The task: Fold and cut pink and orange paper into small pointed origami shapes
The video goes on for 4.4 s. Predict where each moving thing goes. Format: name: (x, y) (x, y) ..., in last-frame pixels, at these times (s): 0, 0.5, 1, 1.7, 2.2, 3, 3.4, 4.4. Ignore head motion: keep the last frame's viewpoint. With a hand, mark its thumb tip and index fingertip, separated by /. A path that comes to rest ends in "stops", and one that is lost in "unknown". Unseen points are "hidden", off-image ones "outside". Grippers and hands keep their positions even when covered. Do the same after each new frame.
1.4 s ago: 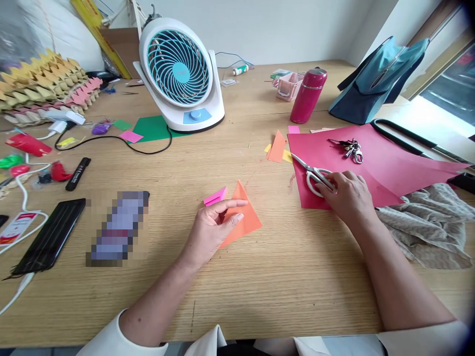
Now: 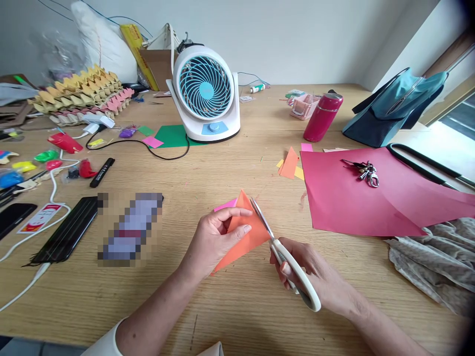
orange folded paper triangle: (245, 235) (245, 236) (246, 238) (245, 239) (244, 240) (244, 240) (246, 245) (248, 249)
left hand: (249, 227)/(251, 215) (251, 226)/(252, 215) (253, 229)/(254, 217) (253, 229)/(252, 218) (253, 230)/(254, 219) (254, 230)/(254, 218) (257, 234)/(259, 224) (258, 238)/(261, 229)
right hand: (274, 266)/(278, 273) (275, 268)/(277, 274) (273, 263)/(279, 273) (274, 263)/(279, 273) (274, 263)/(278, 274) (270, 260)/(277, 274) stops

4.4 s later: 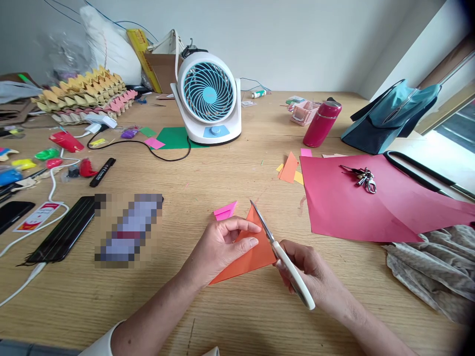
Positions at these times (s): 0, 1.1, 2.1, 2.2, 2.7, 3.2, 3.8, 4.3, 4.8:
orange folded paper triangle: (249, 251) (257, 244) (303, 220) (303, 219) (309, 220) stops
white-handled scissors: (285, 259) (353, 221) stops
pink folded origami paper: (226, 211) (226, 211) (220, 210) (221, 210) (228, 215) (271, 252) (267, 250) (279, 251) (270, 248)
left hand: (258, 241)/(261, 232) (253, 233)/(259, 218) (214, 205)/(216, 199) (214, 206)/(216, 201) (221, 215)/(219, 213) (260, 241)/(254, 244) (267, 246)/(265, 250) (264, 242)/(257, 253) (257, 236)/(247, 242)
right hand: (268, 260)/(283, 275) (316, 219)/(315, 212) (314, 219)/(314, 209) (314, 218)/(314, 209) (300, 226)/(294, 217) (273, 246)/(266, 238) (270, 248)/(270, 254) (281, 236)/(285, 251) (270, 255)/(279, 265)

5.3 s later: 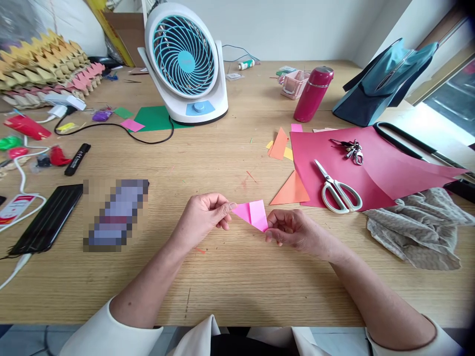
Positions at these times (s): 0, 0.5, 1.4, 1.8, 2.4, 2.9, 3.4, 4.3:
pink folded origami paper: (253, 214) (252, 207) (260, 224) (255, 222) (259, 214) (267, 207) (266, 210) (264, 210)
left hand: (242, 206)/(229, 214) (239, 203)/(229, 210) (252, 222)/(244, 229) (251, 221)/(244, 230) (246, 229)/(247, 243) (265, 243)/(255, 221) (259, 227)/(252, 231) (261, 226)/(256, 229)
right hand: (264, 232)/(269, 237) (264, 231)/(273, 242) (268, 229)/(264, 221) (272, 229)/(263, 229) (274, 226)/(274, 213) (271, 209)/(278, 222) (268, 212)/(274, 222) (260, 223)/(266, 225)

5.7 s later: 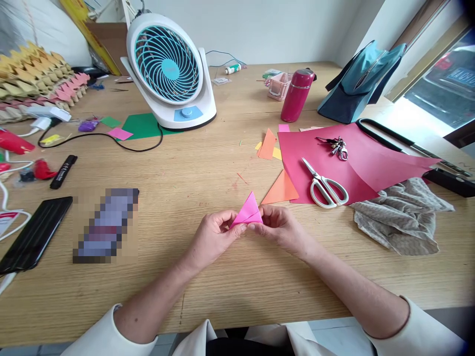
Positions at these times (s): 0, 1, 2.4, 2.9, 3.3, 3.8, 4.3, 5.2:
pink folded origami paper: (249, 212) (251, 220) (250, 225) (245, 241) (244, 257) (250, 263) (250, 261) (253, 264)
left hand: (249, 226)/(245, 231) (248, 233)/(236, 239) (236, 215)/(238, 214) (234, 227)/(237, 228) (228, 236)/(234, 239) (243, 264)/(248, 256) (248, 259)/(249, 251) (249, 253)/(244, 256)
right hand: (251, 228)/(253, 223) (256, 215)/(262, 219) (251, 220)/(248, 208) (254, 236)/(251, 235) (252, 253)/(245, 254) (253, 261)/(258, 259) (263, 250)/(267, 253) (251, 263)/(260, 260)

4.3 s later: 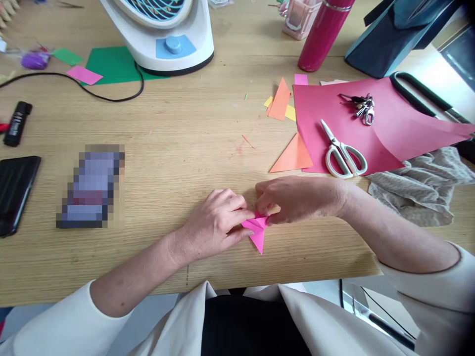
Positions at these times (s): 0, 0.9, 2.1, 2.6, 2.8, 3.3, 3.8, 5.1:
left hand: (254, 228)/(254, 221) (255, 223)/(249, 225) (237, 213)/(232, 218) (238, 213)/(231, 217) (236, 211)/(230, 217) (233, 208)/(228, 217) (224, 232)/(242, 220) (228, 233)/(245, 220)
right hand: (270, 219)/(275, 223) (257, 232)/(266, 229) (259, 222)/(270, 226) (262, 216)/(274, 226) (262, 216)/(273, 225) (263, 214)/(272, 223) (263, 214)/(272, 223) (268, 212)/(274, 221)

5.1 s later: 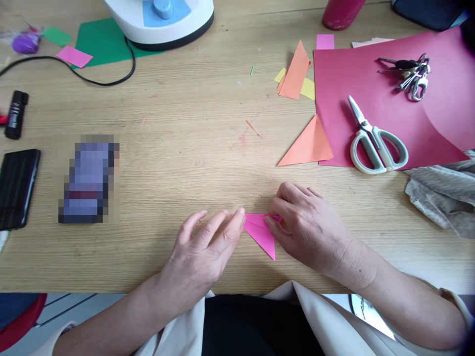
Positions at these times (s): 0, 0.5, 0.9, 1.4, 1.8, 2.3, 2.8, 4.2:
pink folded origami paper: (261, 229) (263, 231) (265, 231) (266, 226) (267, 225) (267, 226) (268, 228) (250, 177)
left hand: (226, 238)/(246, 222) (235, 243)/(252, 222) (235, 246)/(254, 226) (248, 246)/(265, 223) (262, 262)/(264, 223) (267, 267)/(261, 222) (265, 265)/(259, 220) (245, 179)/(236, 184)
right hand: (273, 214)/(280, 224) (275, 213)/(283, 222) (282, 214)/(288, 219) (282, 254)/(270, 233) (277, 254)/(273, 227) (269, 258)/(266, 224) (277, 250)/(278, 212) (239, 178)/(252, 183)

